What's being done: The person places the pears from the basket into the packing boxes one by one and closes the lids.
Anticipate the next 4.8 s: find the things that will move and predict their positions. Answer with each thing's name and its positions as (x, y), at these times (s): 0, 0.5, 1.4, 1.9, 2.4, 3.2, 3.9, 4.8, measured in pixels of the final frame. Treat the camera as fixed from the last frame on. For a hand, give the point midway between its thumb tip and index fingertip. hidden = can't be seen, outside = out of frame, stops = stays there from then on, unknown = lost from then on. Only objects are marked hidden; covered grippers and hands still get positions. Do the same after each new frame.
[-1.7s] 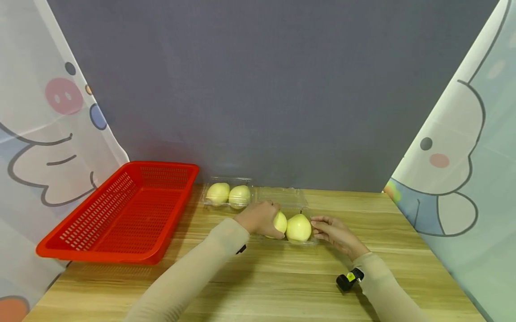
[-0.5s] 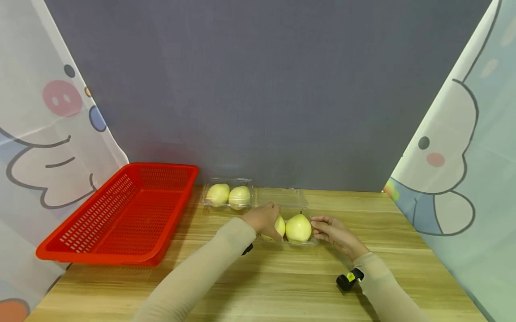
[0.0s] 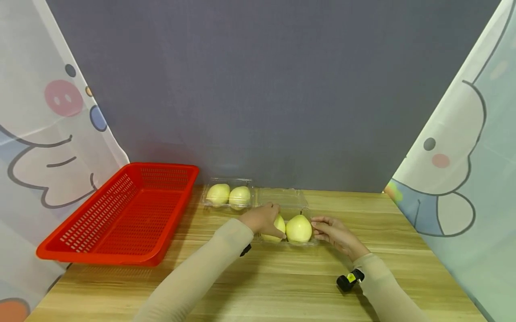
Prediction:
left hand: (283, 228) (278, 223) (262, 218) (260, 219) (258, 224) stops
right hand: (314, 227) (314, 226) (314, 226) (314, 226) (314, 227) (316, 222) (312, 208) (307, 204)

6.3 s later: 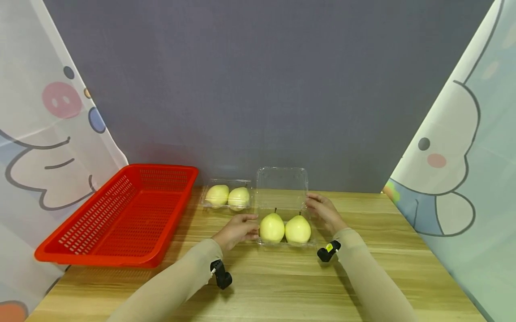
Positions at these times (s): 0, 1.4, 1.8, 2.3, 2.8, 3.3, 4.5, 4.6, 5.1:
left hand: (258, 226) (257, 225) (257, 225) (258, 225) (257, 226) (257, 225) (256, 214) (257, 213) (261, 216)
right hand: (308, 199) (311, 189) (313, 187) (315, 191) (316, 200) (316, 210) (318, 225) (318, 225) (321, 221)

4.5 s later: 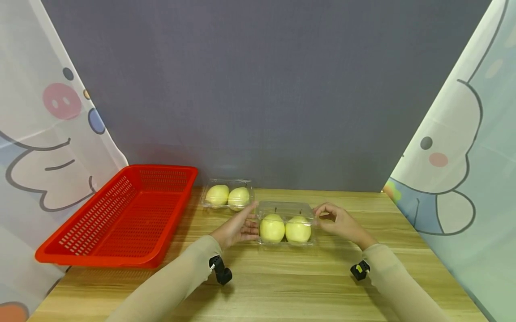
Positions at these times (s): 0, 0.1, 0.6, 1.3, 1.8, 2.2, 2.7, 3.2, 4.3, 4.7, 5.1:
left hand: (256, 214) (257, 213) (261, 216) (260, 223) (259, 225) (259, 225) (256, 228) (257, 238) stops
right hand: (318, 225) (318, 225) (321, 221) (319, 219) (317, 226) (314, 231) (313, 232) (313, 232) (316, 242) (316, 250) (317, 251)

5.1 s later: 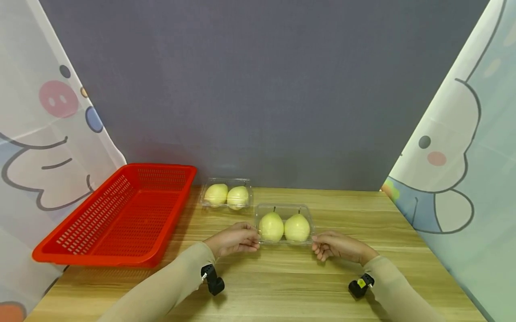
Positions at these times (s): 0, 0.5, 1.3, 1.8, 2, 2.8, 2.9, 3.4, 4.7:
left hand: (258, 239) (258, 240) (258, 241) (258, 241) (258, 240) (258, 227) (260, 225) (267, 226) (265, 227)
right hand: (316, 250) (316, 251) (316, 252) (316, 251) (316, 251) (316, 251) (316, 251) (316, 251) (308, 232)

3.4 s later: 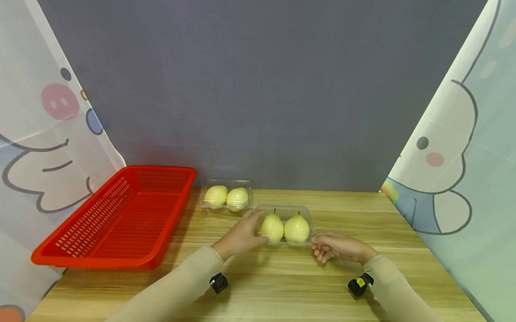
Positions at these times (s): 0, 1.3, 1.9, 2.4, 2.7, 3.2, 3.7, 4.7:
yellow pear: (272, 229) (272, 229) (272, 228) (271, 223) (271, 219) (271, 214) (271, 209) (270, 201)
clear plastic clamshell box: (285, 227) (284, 227) (284, 226) (282, 220) (282, 218) (281, 212) (281, 207) (280, 199)
left hand: (266, 228) (265, 228) (265, 228) (264, 222) (264, 220) (264, 214) (264, 208) (262, 201)
right hand: (315, 252) (307, 234) (304, 237) (302, 230) (301, 226) (300, 220) (300, 213) (298, 205)

